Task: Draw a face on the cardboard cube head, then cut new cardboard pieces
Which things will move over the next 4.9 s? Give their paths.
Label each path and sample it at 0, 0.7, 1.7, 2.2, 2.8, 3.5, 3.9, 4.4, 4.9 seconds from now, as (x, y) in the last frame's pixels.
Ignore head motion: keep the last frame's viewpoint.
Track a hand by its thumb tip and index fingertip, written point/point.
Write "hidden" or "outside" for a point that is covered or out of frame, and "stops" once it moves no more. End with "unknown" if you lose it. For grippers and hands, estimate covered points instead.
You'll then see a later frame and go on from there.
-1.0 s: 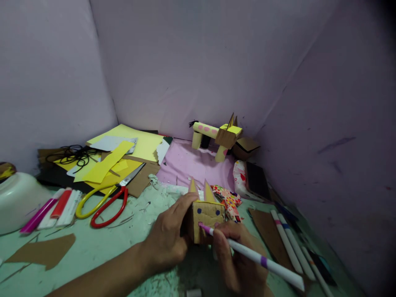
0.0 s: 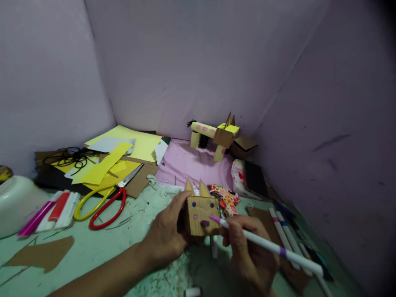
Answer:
white marker with purple tip and band: (266, 244) (281, 221) (256, 224) (254, 225) (258, 223) (246, 229) (243, 227) stops
right hand: (233, 222)/(226, 228) (257, 204)/(248, 215) (232, 211)/(228, 222) (229, 212)/(226, 224) (234, 209)/(228, 223) (220, 216)/(217, 228) (217, 216)/(214, 231) (217, 216)/(214, 228) (214, 219)/(213, 231)

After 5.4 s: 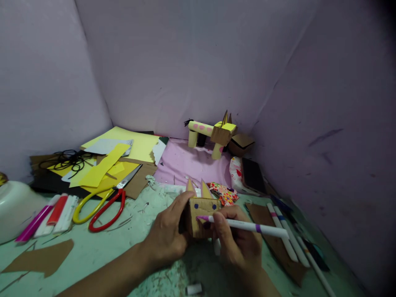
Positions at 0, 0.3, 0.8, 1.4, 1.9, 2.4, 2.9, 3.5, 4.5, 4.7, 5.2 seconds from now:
white marker with purple tip and band: (243, 225) (241, 227) (239, 226) (267, 226) (257, 225) (256, 228) (265, 233) (265, 232) (246, 238) stops
left hand: (186, 230)/(194, 193) (186, 229)/(194, 194) (189, 228)/(195, 194) (194, 227)/(193, 194) (196, 227)/(193, 195) (192, 227)/(194, 195) (191, 228)/(193, 194) (190, 231)/(195, 195) (185, 232)/(195, 195) unknown
right hand: (214, 214)/(213, 225) (213, 216)/(211, 226) (212, 217)/(210, 228) (242, 212)/(238, 225) (231, 214)/(231, 227) (230, 215)/(228, 227) (233, 217)/(232, 230) (235, 219)/(235, 232) (217, 223)/(214, 234) stops

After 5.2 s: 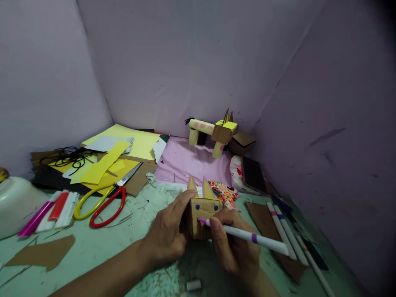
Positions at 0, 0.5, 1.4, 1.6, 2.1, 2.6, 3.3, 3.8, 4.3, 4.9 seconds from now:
cardboard cube head with ears: (205, 219) (206, 219) (206, 219) (206, 219) (206, 218) (201, 206) stops
white marker with purple tip and band: (243, 234) (246, 237) (244, 234) (244, 236) (254, 237) (290, 204) (292, 208) (297, 209) (283, 218) (258, 232)
white marker cap: (194, 285) (194, 285) (194, 285) (194, 285) (194, 285) (194, 285) (194, 285) (194, 285) (197, 277) (193, 241)
left hand: (186, 231)/(195, 195) (188, 230)/(196, 194) (184, 231)/(196, 194) (185, 230)/(195, 194) (190, 228)/(194, 192) (196, 223)/(188, 184) (193, 221)/(185, 184) (184, 223)/(178, 205) (189, 278)/(192, 283) (194, 240)/(192, 247)
right hand: (214, 221)/(211, 231) (213, 221)/(212, 231) (215, 220)/(213, 230) (214, 222)/(212, 232) (221, 220)/(219, 230) (274, 186)/(264, 197) (275, 189)/(267, 197) (278, 192)/(269, 199) (258, 202)/(253, 218) (236, 218)/(231, 235)

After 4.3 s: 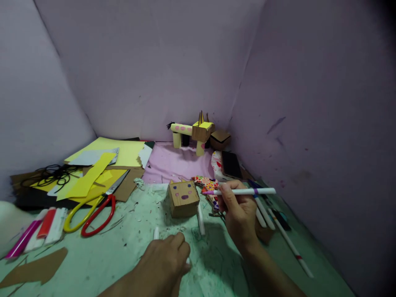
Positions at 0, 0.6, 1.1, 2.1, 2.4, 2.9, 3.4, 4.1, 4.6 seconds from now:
cardboard cube head with ears: (183, 199) (183, 199) (183, 199) (188, 205) stops
white marker with purple tip and band: (240, 191) (224, 206) (224, 194) (224, 210) (222, 210) (221, 208) stops
white marker cap: (187, 261) (177, 227) (157, 207) hidden hidden hidden hidden hidden hidden
left hand: (181, 263)/(183, 266) (178, 226)/(178, 232) (159, 205)/(164, 196) (177, 220)/(177, 188) stops
right hand: (221, 183)/(222, 197) (206, 199)/(206, 214) (207, 186)/(204, 189) (205, 205)/(204, 216) (202, 205)/(201, 214) stops

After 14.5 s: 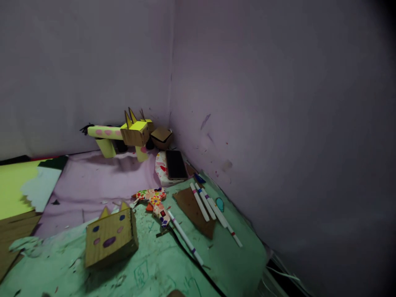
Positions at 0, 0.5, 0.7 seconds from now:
black pen: hidden (148, 252) (163, 215)

